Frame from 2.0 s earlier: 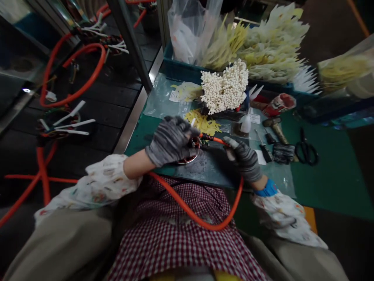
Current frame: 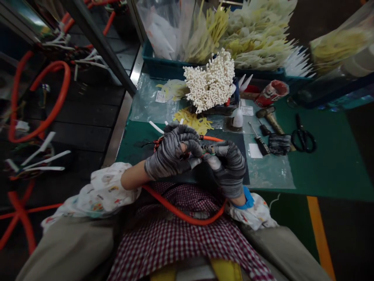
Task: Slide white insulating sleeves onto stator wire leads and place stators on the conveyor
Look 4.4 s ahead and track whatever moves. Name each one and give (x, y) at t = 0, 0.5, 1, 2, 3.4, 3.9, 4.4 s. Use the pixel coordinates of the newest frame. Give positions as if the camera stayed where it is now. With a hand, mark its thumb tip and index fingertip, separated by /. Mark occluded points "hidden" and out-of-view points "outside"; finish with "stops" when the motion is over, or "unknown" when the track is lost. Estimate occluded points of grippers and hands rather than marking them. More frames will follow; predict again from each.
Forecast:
stator with orange cable and white-sleeved leads: (174, 150) (172, 151) (165, 152) (167, 154) (167, 151) (169, 156) (183, 166)
left hand: (200, 157)/(199, 156) (160, 160)/(167, 159) (174, 129)/(170, 125) (164, 135)/(170, 126) (147, 155)/(136, 136) (170, 169)/(161, 138) (175, 187)/(169, 165)
right hand: (207, 152)/(207, 155) (196, 148)/(194, 148) (171, 176)/(169, 171) (187, 166)/(186, 163) (166, 166)/(161, 157) (170, 169)/(163, 162) (181, 181)/(176, 173)

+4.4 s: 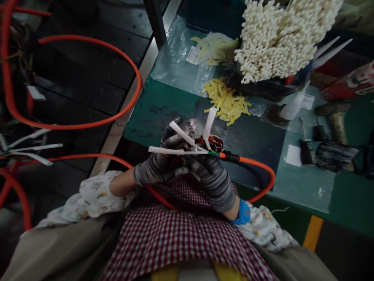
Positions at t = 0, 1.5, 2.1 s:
stator with orange cable and white-sleeved leads: (200, 147) (207, 142) (208, 141)
left hand: (185, 167)/(188, 140) (197, 160)/(208, 135) (199, 159)/(213, 133)
right hand: (191, 163)/(188, 153) (206, 164)/(216, 144) (208, 162)/(215, 145)

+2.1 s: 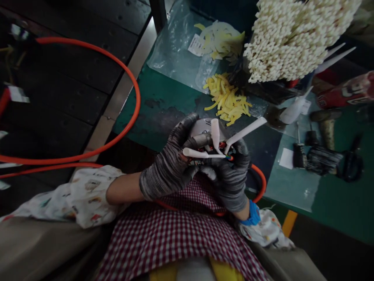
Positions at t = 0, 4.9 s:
stator with orange cable and white-sleeved leads: (208, 141) (197, 123)
left hand: (198, 160)/(217, 135) (187, 136)/(192, 133)
right hand: (206, 162)/(214, 146) (269, 144)/(303, 122)

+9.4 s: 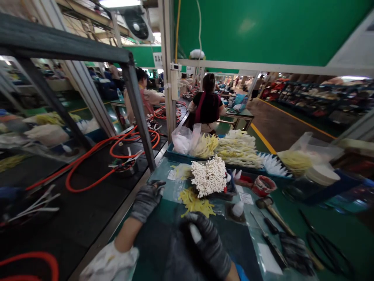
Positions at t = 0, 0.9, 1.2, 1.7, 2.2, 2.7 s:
left hand: (159, 188)/(164, 184) (169, 198)/(174, 196) (168, 198)/(174, 196) (169, 198)/(175, 195) (169, 198)/(174, 196) (165, 194)/(169, 193)
right hand: (191, 226)/(183, 220) (200, 234)/(188, 224) (199, 234)/(187, 226) (198, 230)/(188, 227) (197, 228)/(187, 227) (196, 232)/(186, 227)

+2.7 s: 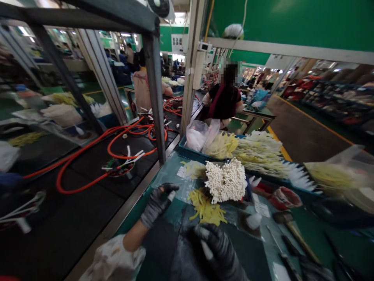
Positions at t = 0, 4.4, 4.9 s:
stator with orange cable and white-sleeved leads: hidden (167, 199) (176, 225)
left hand: (174, 191)/(178, 190) (169, 211)/(157, 203) (182, 257)/(171, 237)
right hand: (207, 240)/(195, 231) (203, 254)/(192, 249) unknown

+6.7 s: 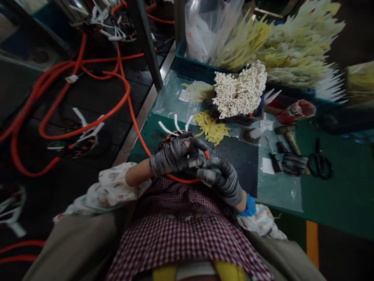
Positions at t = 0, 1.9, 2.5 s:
right hand: (199, 173)/(198, 172) (212, 152)/(205, 152) (215, 152)/(209, 154)

